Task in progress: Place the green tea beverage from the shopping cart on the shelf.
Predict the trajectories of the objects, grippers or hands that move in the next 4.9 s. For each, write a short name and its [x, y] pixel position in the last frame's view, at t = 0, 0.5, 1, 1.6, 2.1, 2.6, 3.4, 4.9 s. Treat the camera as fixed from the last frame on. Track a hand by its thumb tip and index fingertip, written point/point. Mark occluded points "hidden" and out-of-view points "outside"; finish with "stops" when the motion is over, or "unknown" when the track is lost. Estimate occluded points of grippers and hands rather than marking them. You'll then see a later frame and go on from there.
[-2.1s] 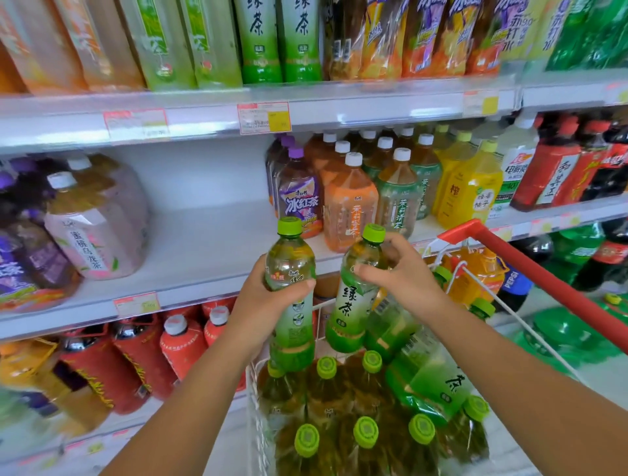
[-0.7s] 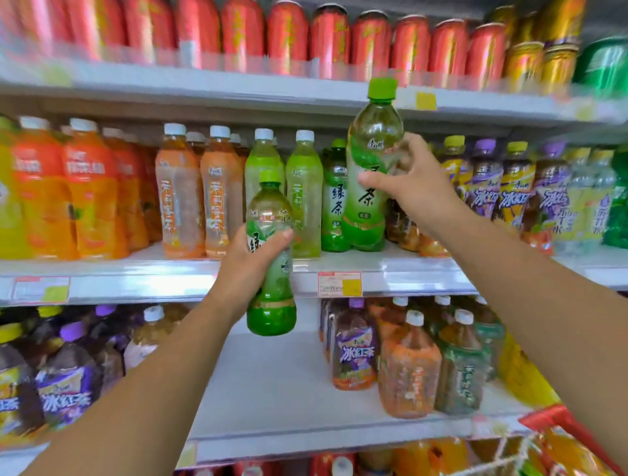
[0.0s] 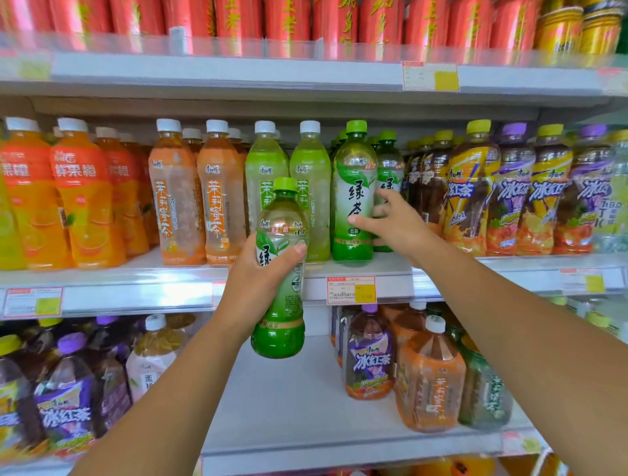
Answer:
small green tea bottle: [280, 270] [280, 269] [373, 230] [402, 192] [395, 209] stops
large green tea bottle: outside outside outside outside outside outside outside [298, 387]
left hand: [305, 245]/[293, 232] [309, 249]/[291, 231] [352, 229]/[342, 216] [296, 279]/[276, 265] [295, 279]/[276, 259] outside/[425, 445] outside [311, 408]/[285, 357]
right hand: [349, 218]/[366, 192] [365, 238]/[371, 216] [352, 285]/[370, 235] [385, 221]/[404, 201] [394, 225]/[421, 194] outside outside outside

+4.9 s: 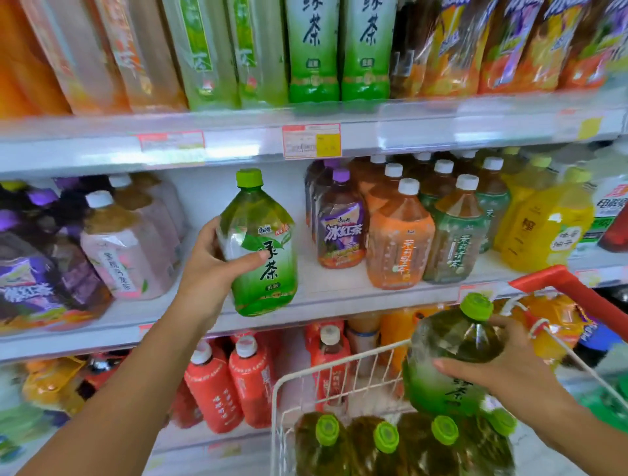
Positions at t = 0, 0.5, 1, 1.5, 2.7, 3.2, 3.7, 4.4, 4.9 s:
large green tea bottle: [258, 247] [207, 237] [200, 238] [201, 237] [204, 196] [200, 196] stops
large green tea bottle: [453, 358] [298, 237] [275, 232] [280, 225] [280, 225] [280, 225] [280, 225] [247, 213] [241, 193]
left hand: [273, 267]/[247, 224] [228, 252]/[207, 214] [208, 249]/[181, 210] [153, 296]/[154, 293] [166, 307]/[143, 315] [166, 307]/[142, 315] [162, 305]/[141, 316] [163, 311]/[148, 317] [166, 313]/[147, 320]
right hand: [434, 369]/[473, 319] [260, 261]/[309, 201] [243, 226]/[278, 206] [191, 276]/[227, 239] [196, 224]/[227, 205] [192, 225]/[220, 208] [198, 246]/[209, 226] [235, 239]/[271, 220] [230, 217]/[260, 203]

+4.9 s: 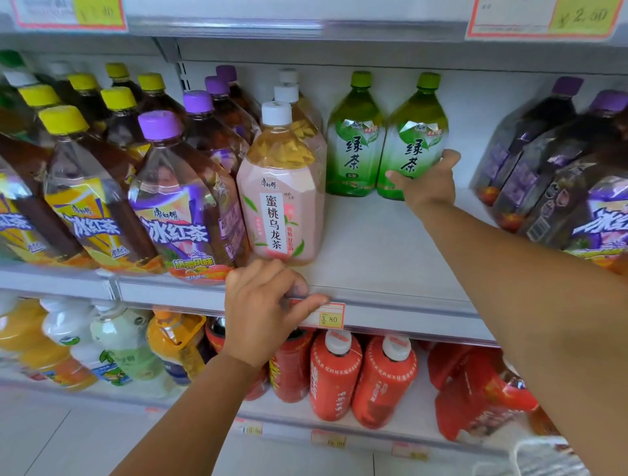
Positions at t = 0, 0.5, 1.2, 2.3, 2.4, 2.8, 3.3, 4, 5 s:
large green tea bottle: hidden outside outside outside outside [619, 328] [566, 305] [414, 212] [386, 196]
large green tea bottle: hidden outside outside outside outside outside outside [530, 214] [475, 168]
left hand: [325, 292]/[297, 295] [362, 302]/[349, 278] outside outside outside outside/[583, 267] [614, 354]/[527, 241] [435, 232]/[403, 166] [386, 234]/[347, 180]
right hand: [390, 172]/[432, 159] [532, 253]/[541, 214] outside outside outside outside outside [554, 163]/[547, 139] [459, 197]/[517, 162]

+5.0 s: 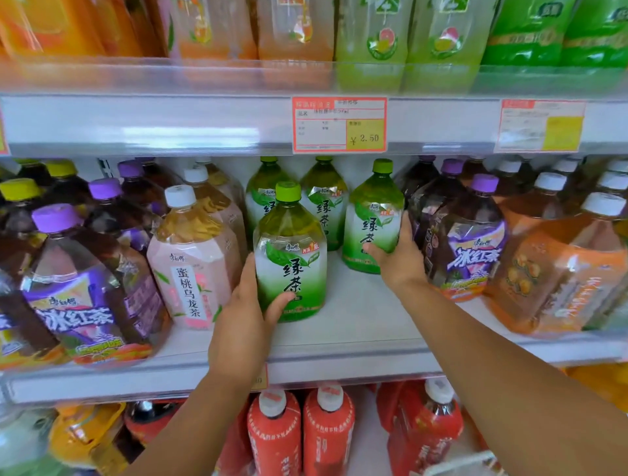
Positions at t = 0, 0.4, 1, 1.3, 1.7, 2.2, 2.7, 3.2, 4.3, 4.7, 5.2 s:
large green tea bottle: [290, 255] [292, 253] [292, 251] [293, 251] [294, 253] [279, 223] [272, 221] [271, 223] [270, 210] stops
large green tea bottle: [374, 220] [373, 209] [374, 205] [371, 202] stops
left hand: [294, 290]/[257, 244] [295, 289]/[260, 244] [296, 292]/[263, 248] [295, 292]/[261, 249] [292, 292]/[262, 249] [246, 362]/[228, 346] [247, 364]/[230, 347] [245, 361]/[229, 346] outside outside outside
right hand: [364, 245]/[404, 212] [368, 233]/[402, 213] [369, 255]/[379, 216] [358, 247]/[373, 212] [324, 296]/[335, 233] [272, 251]/[297, 219] [267, 247]/[297, 217] [270, 255]/[302, 215] outside outside outside

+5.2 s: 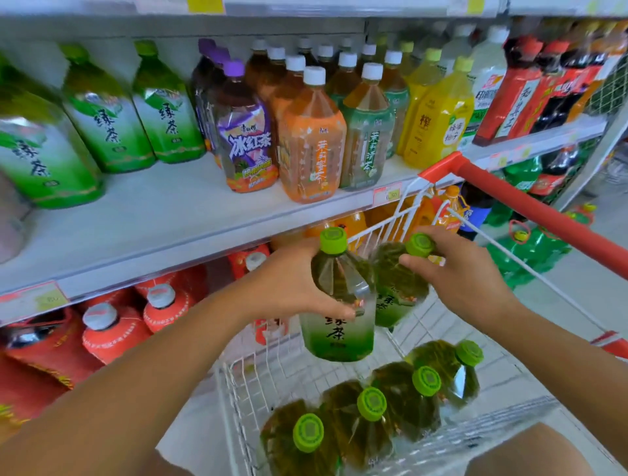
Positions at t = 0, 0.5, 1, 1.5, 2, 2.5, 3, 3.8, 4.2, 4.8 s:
large green tea bottle: [338, 297] [92, 137] [32, 176] [45, 180] [40, 176] [96, 171] [185, 146] [172, 131] [179, 124] [175, 119]
large green tea bottle: [400, 282] [254, 113] [137, 148] [129, 144] [108, 128] stops
left hand: [353, 315]/[352, 264] [118, 136]/[50, 70] [47, 177]/outside [65, 203]/outside [47, 197]/outside [77, 186]/[48, 158] [98, 226]/[103, 221] [64, 234]/[76, 237] [66, 235]/[76, 237] [68, 236]/[78, 232]
right hand: [401, 257]/[407, 248] [274, 65]/[274, 19] [120, 107]/[113, 83] [122, 171]/[153, 111] [117, 157]/[140, 104] [110, 213]/[127, 150] [178, 171]/[209, 130] [176, 175]/[187, 132] [172, 179]/[186, 134] [180, 177]/[175, 152]

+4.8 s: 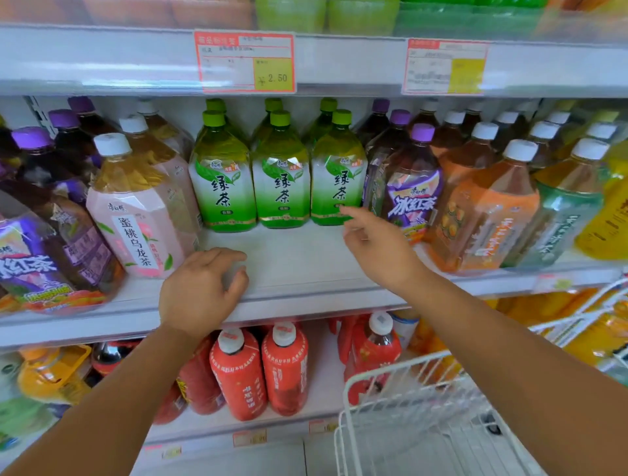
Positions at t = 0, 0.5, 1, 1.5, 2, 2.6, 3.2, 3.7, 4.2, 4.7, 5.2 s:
large green tea bottle: hidden outside outside [520, 419] [486, 364] [283, 222] [232, 211] [226, 208] [215, 207] [214, 200] [214, 198]
large green tea bottle: hidden outside outside outside outside [610, 366] [306, 218] [306, 210] [292, 199] stops
left hand: [241, 269]/[242, 263] outside outside [513, 449]/[489, 341] [502, 393]/[442, 278] [322, 254]/[273, 174] [257, 221]/[220, 172] [225, 250]/[194, 204] [216, 250]/[182, 205] [240, 249]/[194, 195] [235, 247]/[201, 194]
right hand: [344, 231]/[342, 205] outside outside [573, 370]/[587, 327] outside outside/[606, 217] [305, 173]/[298, 155] [291, 242]/[344, 181] [296, 230]/[311, 196] [293, 232]/[313, 195] [295, 236]/[323, 195]

